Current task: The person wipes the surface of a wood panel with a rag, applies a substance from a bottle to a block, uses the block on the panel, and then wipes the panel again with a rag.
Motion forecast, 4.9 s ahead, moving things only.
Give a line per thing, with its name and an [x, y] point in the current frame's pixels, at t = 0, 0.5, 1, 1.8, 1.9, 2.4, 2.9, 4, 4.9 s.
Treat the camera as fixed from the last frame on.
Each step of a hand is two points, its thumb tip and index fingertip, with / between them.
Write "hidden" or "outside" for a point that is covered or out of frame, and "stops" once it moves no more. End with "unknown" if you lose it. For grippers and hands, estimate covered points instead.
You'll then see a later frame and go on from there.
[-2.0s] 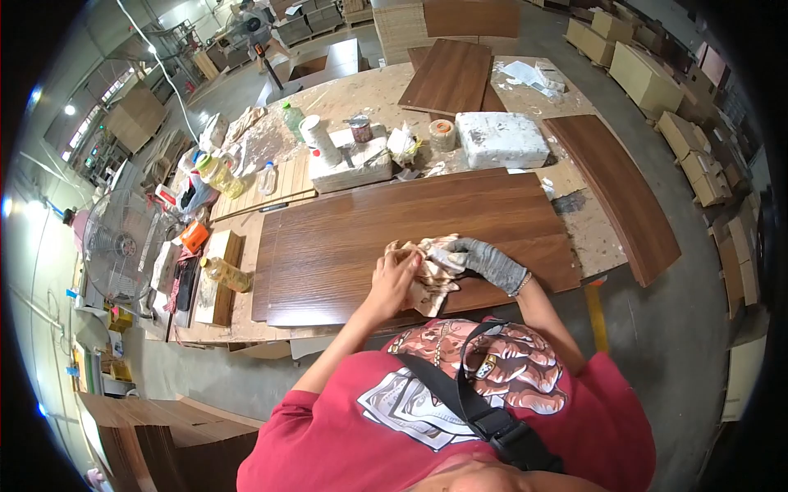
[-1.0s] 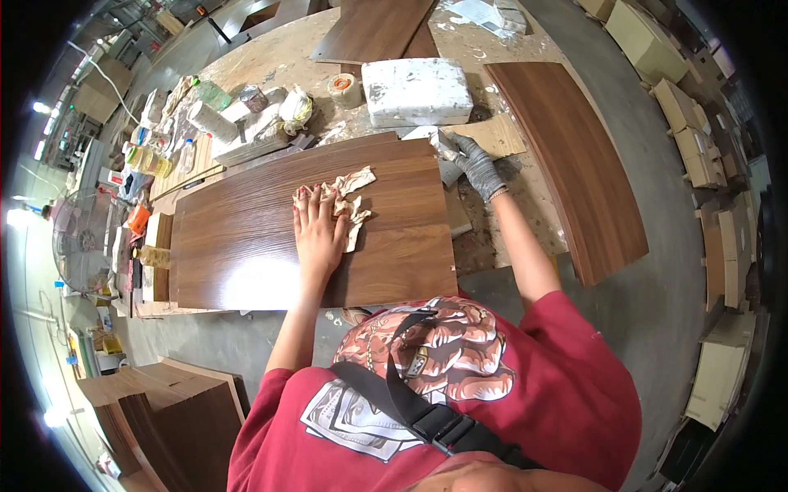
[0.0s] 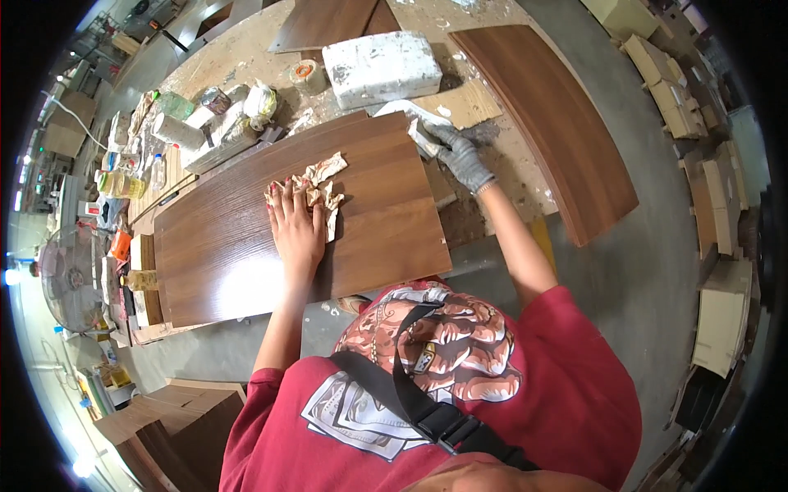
stained beige rag: [314, 191] [310, 187] [357, 196] [361, 199] [371, 195] [355, 192] [427, 232] [377, 109] [434, 262]
dark wood panel: [303, 224] [307, 221] [313, 219] [310, 219] [318, 217] [303, 221] stops
small white scraper block with brown filler: [424, 138] [461, 261] [440, 221] [418, 122] [422, 136] [461, 263] [498, 220] [515, 228] [493, 207]
left hand: [317, 204]/[302, 183] [313, 200]/[298, 180] [361, 208]/[348, 184] [364, 213]/[352, 188] [366, 210]/[352, 186] [356, 208]/[346, 181] [432, 268]/[450, 242] [376, 102]/[366, 104] [430, 292]/[447, 283]
right hand: [429, 148]/[423, 127] [474, 278]/[464, 251] [455, 238]/[447, 216] [419, 129]/[413, 112] [421, 148]/[413, 129] [471, 279]/[468, 256] [502, 235]/[506, 211] [518, 243]/[525, 222] [492, 220]/[496, 199]

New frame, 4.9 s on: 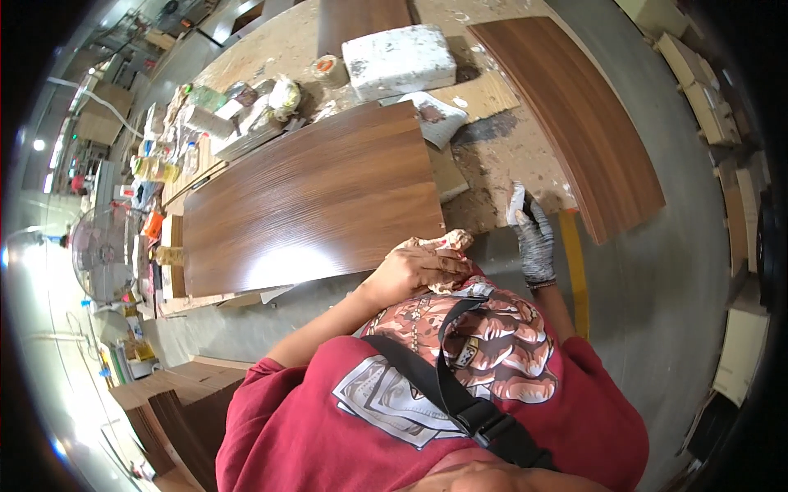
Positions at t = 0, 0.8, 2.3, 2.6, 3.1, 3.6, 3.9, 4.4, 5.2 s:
stained beige rag: [448, 252] [301, 274] [333, 193] [334, 187] [347, 189] [340, 198] [346, 193] [368, 180] [386, 186]
dark wood panel: [318, 199] [323, 219] [354, 185] [353, 181] [361, 186] [354, 194] [361, 190] [358, 184] [317, 209]
small white scraper block with brown filler: [516, 203] [484, 211] [373, 258] [391, 248] [418, 246] [445, 243] [579, 230] [587, 235] [587, 208]
left hand: [441, 282]/[459, 275] [308, 277]/[302, 262] [336, 205]/[350, 174] [347, 198]/[364, 168] [347, 203]/[363, 172] [344, 210]/[357, 179] [342, 210]/[358, 179] [373, 212]/[381, 172] [399, 215]/[387, 172]
right hand: [514, 216]/[519, 196] [495, 220]/[487, 212] [375, 272]/[386, 242] [396, 268]/[410, 239] [412, 260]/[436, 234] [443, 255]/[472, 233] [561, 232]/[581, 223] [580, 239]/[592, 233] [585, 216]/[584, 204]

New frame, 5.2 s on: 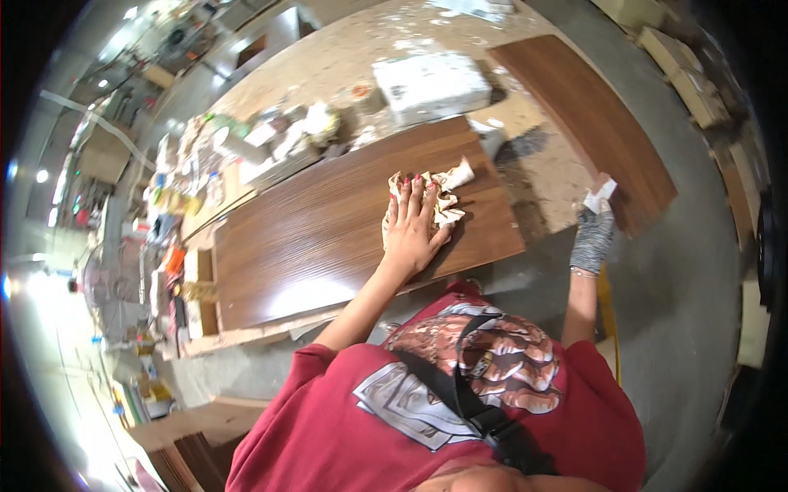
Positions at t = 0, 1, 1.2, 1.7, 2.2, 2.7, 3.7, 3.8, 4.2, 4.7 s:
stained beige rag: [438, 192] [352, 293] stops
dark wood panel: [367, 224] [394, 216] [394, 216] [402, 231] [408, 225] [407, 229] stops
small white scraper block with brown filler: [600, 196] [390, 234] [383, 240] [280, 247] [282, 262] [280, 263] [282, 276] [275, 279] [256, 252] [275, 247]
white Pepsi paper cup: [241, 146] [241, 146] [241, 146] [241, 146] [241, 146] [241, 146] [248, 144] [226, 166] [261, 230] [280, 233]
left hand: [441, 224]/[426, 186] [392, 264]/[367, 231] [392, 265]/[367, 230] [284, 262]/[272, 246] [286, 281]/[279, 260] [286, 275]/[279, 260] [293, 295]/[273, 277] [290, 295]/[262, 278] [273, 266]/[247, 252] [286, 261]/[260, 242]
right hand: [599, 203]/[596, 193] [403, 236]/[394, 233] [399, 245]/[388, 244] [388, 186]/[382, 150] [337, 180]/[345, 160] [327, 193]/[330, 171] [247, 119]/[252, 103] [230, 126]/[232, 99] [271, 189]/[272, 196] [279, 129]/[286, 120]

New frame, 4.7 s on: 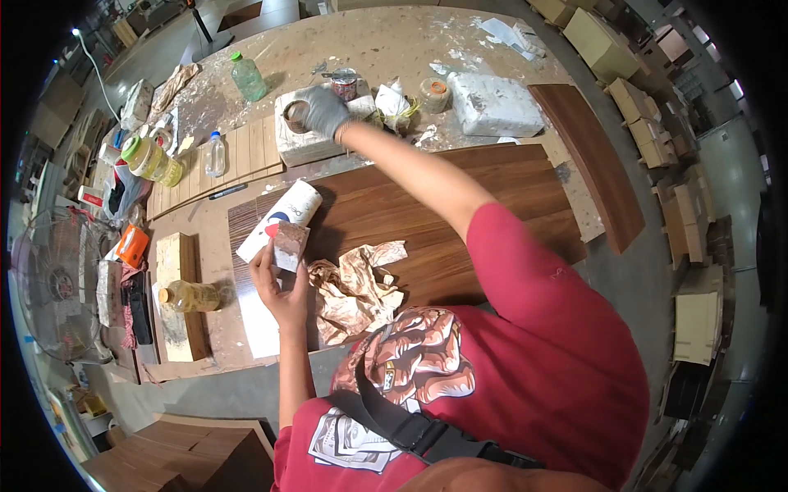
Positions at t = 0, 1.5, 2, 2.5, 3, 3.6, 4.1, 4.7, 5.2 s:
small white scraper block with brown filler: [289, 246] [301, 253] [296, 258] [292, 259] [299, 256] [296, 258] [318, 257] [310, 249] [335, 261]
small dark metal spatula: [335, 75] [343, 42] [301, 105] [323, 91] [351, 78] [337, 84] stops
left hand: [300, 263]/[273, 239] [304, 277]/[276, 251] [307, 281]/[276, 255] [302, 279]/[272, 259] [305, 281]/[276, 258] [304, 280]/[274, 259] [328, 279]/[297, 256] [326, 267]/[295, 246] [337, 283]/[315, 257]
right hand: [295, 111]/[301, 102] [329, 43]/[329, 36] [311, 94]/[309, 93] [318, 93]/[319, 90] [354, 74]/[347, 70] [323, 146]/[322, 130] [356, 122]/[355, 115] [344, 111]/[354, 94] [340, 123]/[349, 117]

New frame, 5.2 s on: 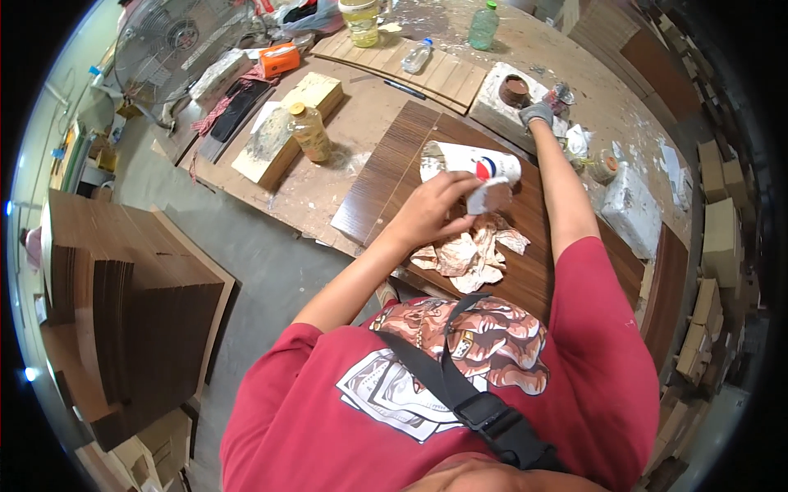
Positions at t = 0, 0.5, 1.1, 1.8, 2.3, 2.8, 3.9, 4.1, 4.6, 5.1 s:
small white scraper block with brown filler: [489, 197] [495, 211] [468, 179] [472, 181] [470, 170] [482, 171] [451, 160] stops
metal putty knife: [522, 108] [536, 108] [541, 104] [538, 86] [519, 80] [542, 90] [490, 155] [487, 152] [481, 166] [476, 188]
left hand: [469, 216]/[478, 179] [473, 230]/[488, 195] [458, 205]/[453, 165] [463, 205]/[458, 165] [458, 194]/[454, 155] [461, 193]/[458, 155] [447, 180]/[439, 146] [445, 177]/[435, 143] [445, 183]/[440, 149] [447, 179]/[443, 147]
right hand: [523, 109]/[531, 111] [533, 113]/[542, 115] [548, 107]/[542, 101] [548, 82]/[544, 85] [524, 74]/[527, 76] [538, 82]/[541, 86] [520, 156]/[510, 154] [501, 164]/[499, 157] [485, 188]/[491, 181] [486, 209]/[492, 202]

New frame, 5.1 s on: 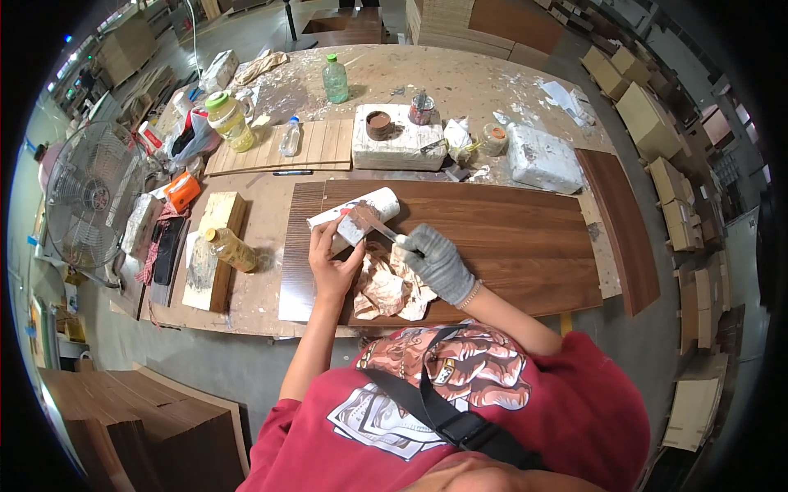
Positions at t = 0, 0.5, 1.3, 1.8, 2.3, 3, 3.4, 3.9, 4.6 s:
small white scraper block with brown filler: [358, 223] [364, 210] [374, 223] [375, 225] [368, 224] [367, 223] [368, 222] [377, 234] [362, 226]
metal putty knife: [390, 234] [407, 215] [407, 208] [409, 201] [391, 216] [396, 219] [398, 223] [418, 229] [442, 150]
left hand: [359, 241]/[343, 216] [360, 232]/[349, 205] [370, 242]/[358, 214] [371, 245]/[361, 216] [366, 242]/[351, 216] [367, 243]/[352, 216] [365, 243]/[352, 216] [372, 253]/[359, 225] [362, 246]/[346, 219]
right hand: [401, 249]/[403, 241] [414, 225]/[413, 218] [417, 206]/[417, 209] [415, 208]/[418, 206] [401, 234]/[401, 223] [409, 242]/[413, 234] [407, 241]/[407, 231] [430, 230]/[426, 228] [440, 155]/[440, 155]

